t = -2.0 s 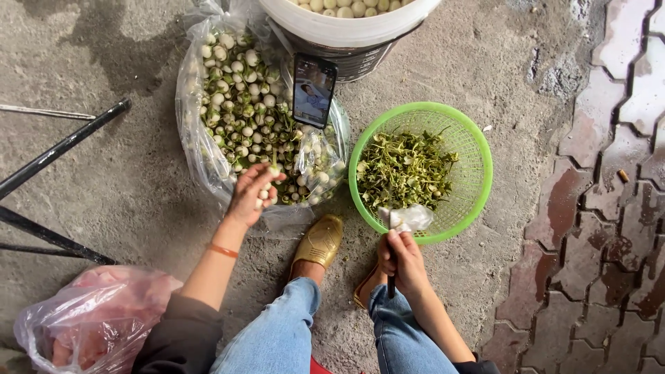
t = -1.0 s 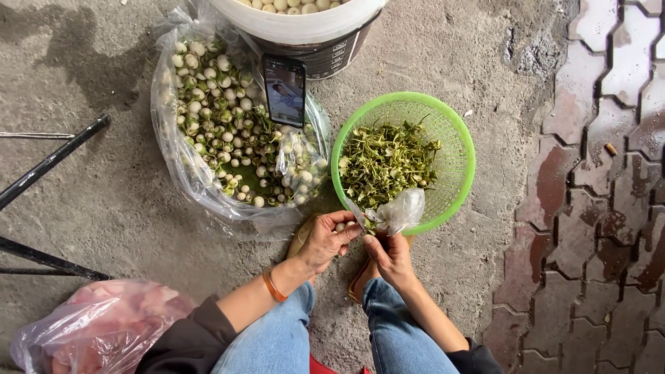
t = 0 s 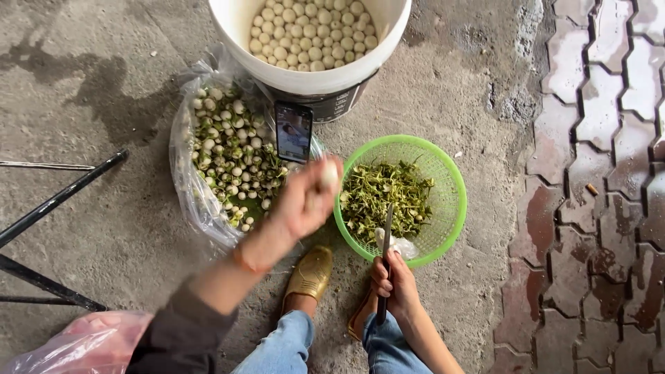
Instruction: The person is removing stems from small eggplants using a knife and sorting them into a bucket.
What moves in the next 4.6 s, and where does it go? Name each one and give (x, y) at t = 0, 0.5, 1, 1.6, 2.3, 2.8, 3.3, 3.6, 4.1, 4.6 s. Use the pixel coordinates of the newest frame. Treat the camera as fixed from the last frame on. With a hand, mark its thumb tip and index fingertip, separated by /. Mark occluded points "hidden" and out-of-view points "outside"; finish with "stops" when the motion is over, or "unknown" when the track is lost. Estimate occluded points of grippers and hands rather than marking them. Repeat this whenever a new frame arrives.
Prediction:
black-handled knife: (384, 262) (384, 260) (380, 259) (363, 274) (366, 263) (389, 257) (375, 265) (388, 272) (378, 266) (381, 266)
handful of small white eggplants: hidden hidden hidden (335, 233) (352, 253) (361, 241) (357, 247) (322, 233) (279, 216) (244, 203)
left hand: (327, 165)/(335, 175) (264, 211)/(267, 205) (250, 231)/(261, 220) (330, 241)/(331, 227) (360, 257)/(361, 250) (358, 244)/(365, 232) (350, 250)/(354, 239) (282, 212)/(284, 204) unknown
right hand: (388, 251)/(380, 239) (386, 250)/(377, 231) (381, 250)/(376, 239) (357, 265)/(359, 287) (366, 267)/(367, 268) (392, 244)/(388, 251) (377, 255)/(376, 273) (389, 246)/(389, 253) (378, 239)/(380, 248) (380, 241)/(383, 251)

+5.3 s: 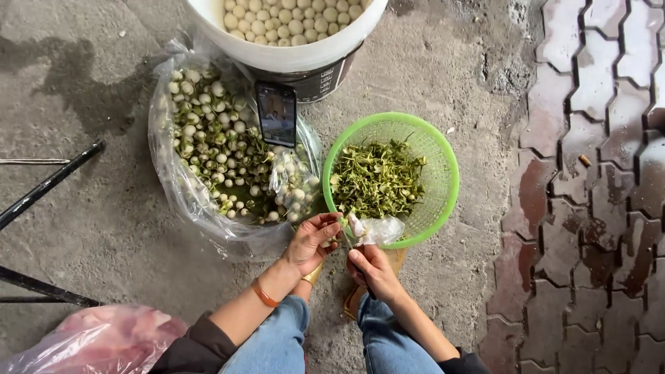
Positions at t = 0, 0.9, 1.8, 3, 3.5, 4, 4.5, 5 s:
black-handled knife: (354, 253) (362, 250) (369, 256) (363, 255) (365, 256) (359, 249) (367, 257) (368, 255)
handful of small white eggplants: (335, 229) (333, 246) (339, 241) (327, 223) (335, 230) (334, 236) (338, 235) (338, 232)
left hand: (338, 225)/(339, 216) (353, 240)/(354, 232) (347, 230)/(350, 226) (339, 223)/(339, 214) (346, 229)/(348, 219) (350, 234)/(350, 229) (360, 233)/(359, 228) (355, 230)/(357, 223)
right hand: (351, 247)/(351, 271) (359, 252)/(358, 250) (365, 241)/(362, 250) (362, 248)/(361, 264) (361, 249)/(360, 266) (358, 255)/(354, 240) (366, 249)/(361, 239) (365, 248)/(362, 265)

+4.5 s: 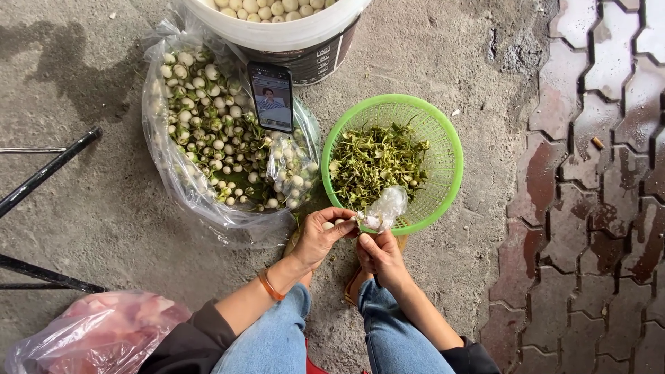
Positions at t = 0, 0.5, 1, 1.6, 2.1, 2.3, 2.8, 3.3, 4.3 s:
black-handled knife: (365, 245) (365, 243) (371, 237) (370, 233) (366, 233) (357, 244) (344, 239) (364, 247) (368, 235)
handful of small white eggplants: (335, 223) (334, 220) (298, 223) (268, 210) (247, 201) (282, 210) (327, 229) (336, 233) hidden
left hand: (357, 221)/(356, 215) (352, 218)/(353, 210) (303, 210)/(307, 210) (281, 210)/(275, 200) (249, 190)/(250, 184) (285, 199)/(289, 188) (341, 230)/(342, 221) (346, 224)/(350, 216) (224, 160)/(225, 154)
right hand: (364, 237)/(359, 227) (363, 236)/(359, 253) (370, 224)/(361, 231) (369, 220)/(366, 235) (366, 219)/(363, 237) (351, 232)/(350, 250) (342, 241)/(346, 245) (366, 238)/(359, 242) (368, 226)/(369, 229)

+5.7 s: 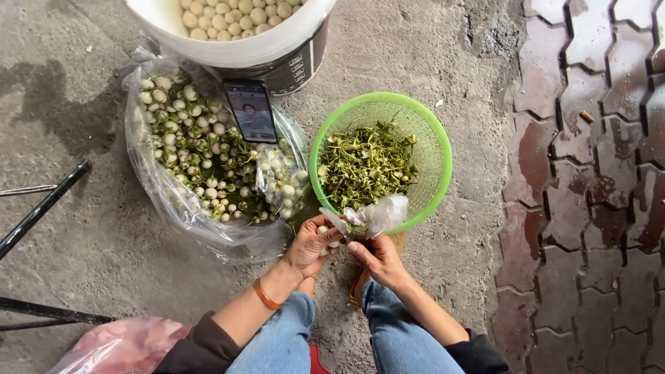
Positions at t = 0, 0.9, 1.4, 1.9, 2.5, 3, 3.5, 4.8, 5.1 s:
black-handled knife: (348, 234) (378, 245) (373, 245) (370, 249) (371, 245) (375, 215) (383, 230) (372, 260) (354, 245)
green plastic basket of stems: (380, 163) (380, 163) (380, 163) (380, 163) (380, 163) (380, 163) (381, 168) (375, 189) (375, 189)
handful of small white eggplants: (328, 236) outside hidden hidden hidden hidden hidden hidden hidden
handful of small white eggplants: hidden hidden hidden hidden (221, 175) (217, 193) (236, 199) hidden hidden
left hand: (343, 230)/(343, 222) (80, 6)/outside (212, 155)/(188, 132) (212, 160)/(195, 143) (221, 184)/(216, 174) (223, 196)/(214, 186) (233, 199)/(235, 192) (319, 222)/(321, 228) (318, 222)/(320, 228)
right hand: (347, 237)/(349, 247) (375, 217)/(378, 227) (369, 217)/(371, 230) (364, 220)/(366, 231) (366, 219)/(366, 230) (380, 230)/(391, 232) (394, 241)/(396, 241) (353, 237)/(360, 244) (346, 225)/(349, 235)

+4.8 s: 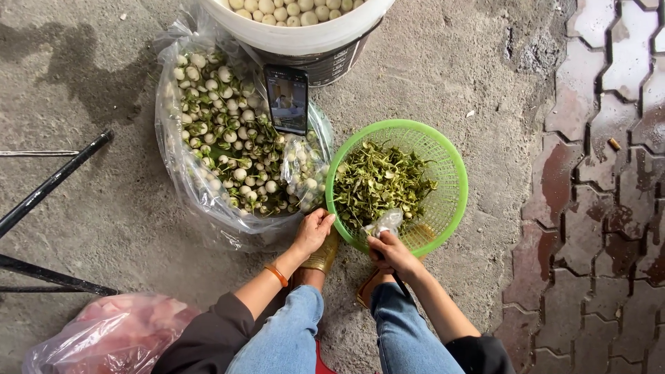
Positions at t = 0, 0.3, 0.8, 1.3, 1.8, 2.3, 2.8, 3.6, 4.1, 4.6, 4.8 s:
black-handled knife: (384, 260) (367, 243) (391, 238) (416, 247) (425, 225) (381, 250) (369, 234) (385, 253) (391, 254) (392, 255) (385, 249)
handful of small white eggplants: hidden hidden hidden hidden (316, 221) (365, 223) (358, 230) (368, 226) stops
left hand: (334, 216)/(334, 222) (333, 216)/(333, 223) (334, 216)/(333, 223) (335, 216)/(335, 221) (321, 226)/(325, 215) (362, 229)/(363, 213) (365, 231)/(367, 220) stops
right hand: (368, 235)/(374, 243) (361, 223)/(363, 232) (388, 216)/(388, 225) (412, 226)/(410, 236) (414, 204)/(413, 220) (375, 242)/(374, 260) (369, 247)/(374, 250) (383, 250)/(370, 243) (389, 242)/(384, 254) (389, 241)/(382, 263) (384, 247)/(374, 249)

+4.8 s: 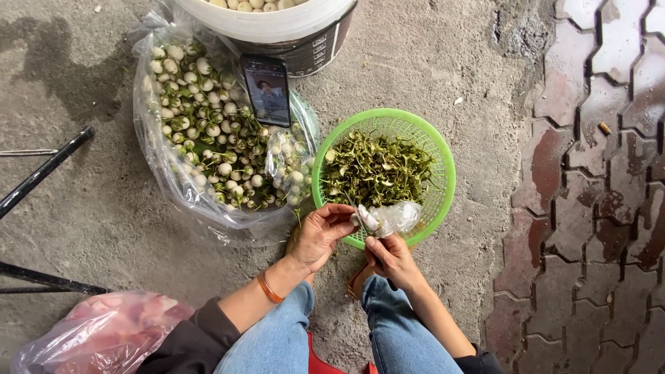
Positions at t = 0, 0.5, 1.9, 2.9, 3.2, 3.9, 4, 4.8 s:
black-handled knife: (372, 242) (383, 246) (350, 235) (381, 234) (380, 232) (345, 238) (344, 237) (370, 243)
handful of small white eggplants: (355, 219) hidden (325, 229) (248, 195) (233, 189) (328, 228) (328, 228) (334, 217)
left hand: (354, 224)/(352, 208) (268, 188)/(267, 180) (351, 246)/(350, 225) (250, 188)/(243, 188) (244, 192)/(234, 188) (341, 232)/(343, 217) (344, 231)/(345, 219) (351, 221)/(344, 207)
right hand: (371, 240)/(361, 242) (382, 226)/(385, 233) (354, 250)/(358, 253) (382, 218)/(389, 233) (381, 217)/(388, 232) (348, 249)/(355, 270) (349, 241)/(351, 254) (372, 235)/(367, 242)

